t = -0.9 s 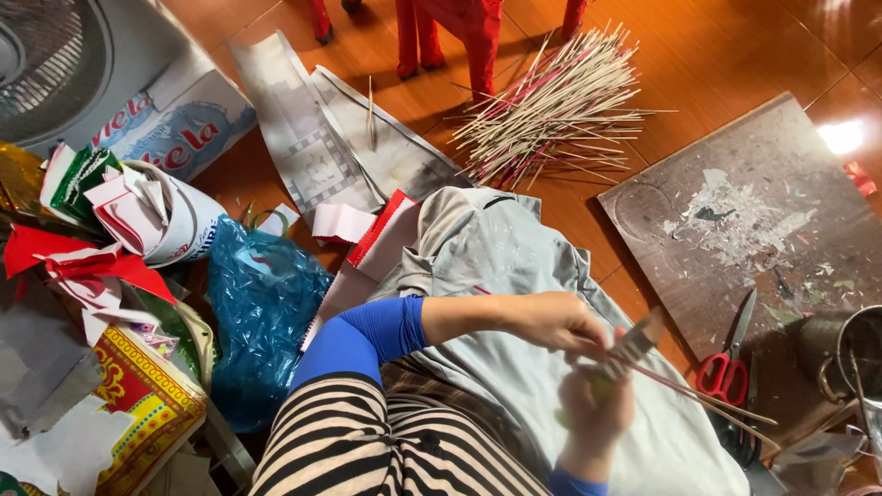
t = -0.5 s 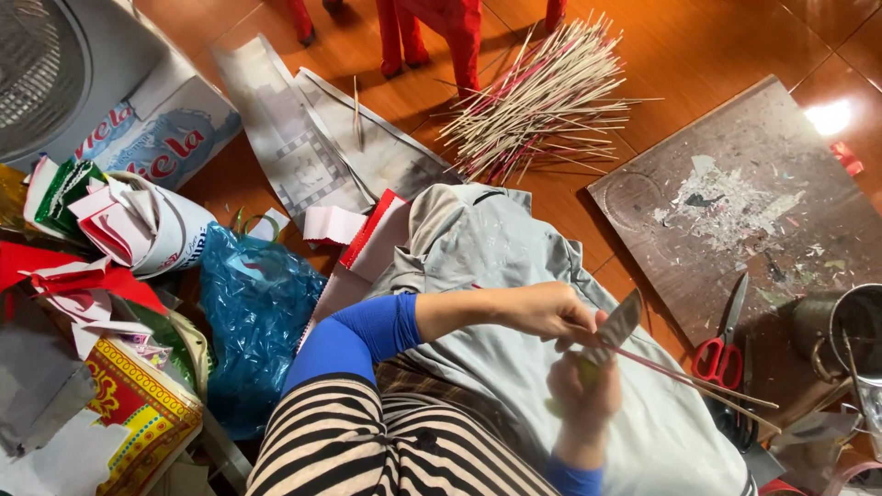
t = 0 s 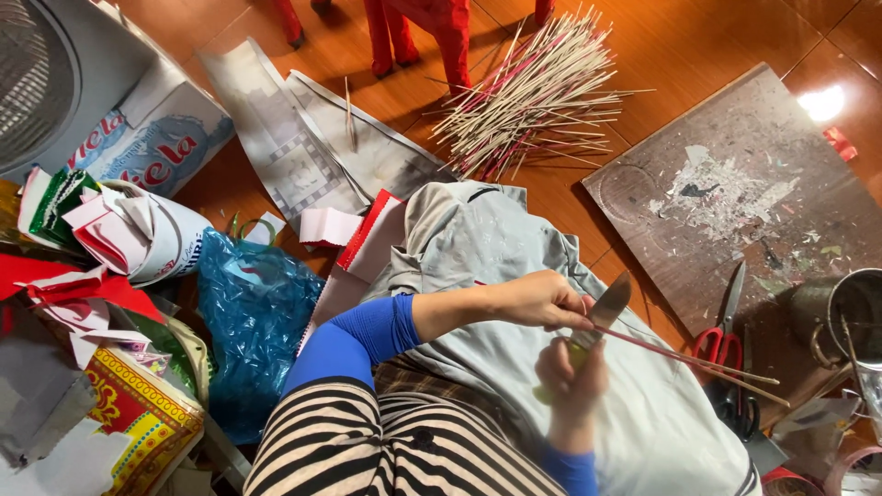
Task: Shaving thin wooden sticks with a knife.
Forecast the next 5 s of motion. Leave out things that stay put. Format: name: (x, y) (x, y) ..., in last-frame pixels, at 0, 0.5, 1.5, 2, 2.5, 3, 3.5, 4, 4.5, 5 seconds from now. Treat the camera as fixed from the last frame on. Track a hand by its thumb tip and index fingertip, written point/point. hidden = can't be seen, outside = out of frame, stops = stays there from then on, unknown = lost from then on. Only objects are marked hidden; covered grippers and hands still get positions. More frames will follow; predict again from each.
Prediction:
knife with yellow-green handle: (588, 333) (600, 338) (601, 343) (610, 350) (600, 344) (576, 326) (531, 332) (548, 338) (547, 346) (494, 348)
thin red-and-tan wooden sticks: (685, 360) (696, 365) (701, 373) (703, 376) (709, 375) (717, 350) (696, 367) (701, 402) (708, 398) (664, 333)
left hand: (588, 328)/(578, 333) (593, 330)/(592, 335) (587, 333)/(576, 341) (588, 335)/(580, 345) (578, 330)/(574, 336) (576, 307)/(587, 275) (573, 320)/(590, 307) (548, 318)/(550, 322) (546, 322)/(544, 327) (561, 327)/(561, 319)
right hand: (604, 340)/(581, 302) (611, 346)/(591, 306) (611, 354)/(595, 310) (630, 356)/(612, 312) (619, 349)/(593, 306) (598, 326)/(571, 310) (559, 324)/(535, 329) (590, 345)/(562, 305) (594, 349)/(573, 309) (530, 326)/(507, 346)

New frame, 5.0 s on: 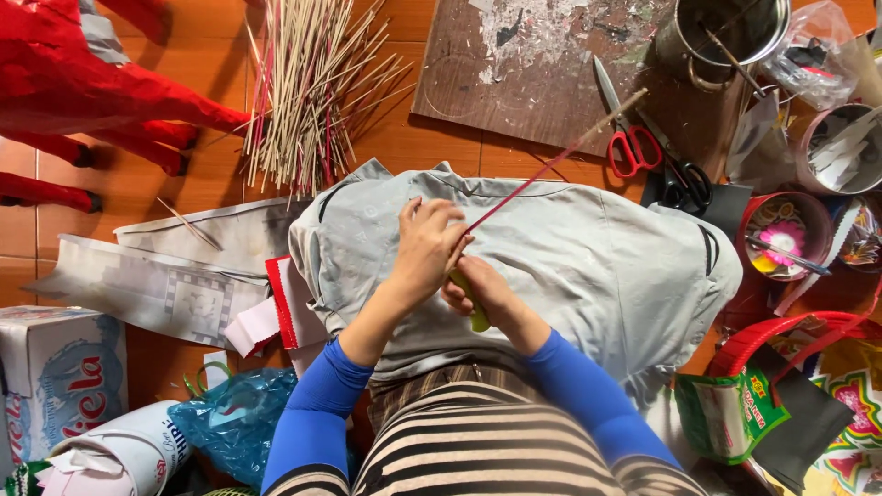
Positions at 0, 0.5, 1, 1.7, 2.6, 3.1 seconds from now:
knife with yellow-green handle: (462, 282) (477, 272) (492, 262) (604, 249) (687, 200) (687, 200)
thin red-and-tan wooden sticks: (551, 163) (673, 172) hidden hidden hidden hidden
light grey cloth: (517, 273) (517, 273) (517, 273) (525, 312) (530, 303) (520, 291)
left hand: (471, 237)/(465, 231) (499, 247)/(505, 248) (292, 124)/(286, 108) (493, 262)/(488, 258) (541, 268)/(548, 250) (422, 144)/(421, 130)
right hand: (458, 252)/(456, 284) (421, 304)/(419, 316) (492, 247)/(463, 242) (625, 231)/(594, 216) (586, 196)/(596, 169) (594, 154)/(598, 151)

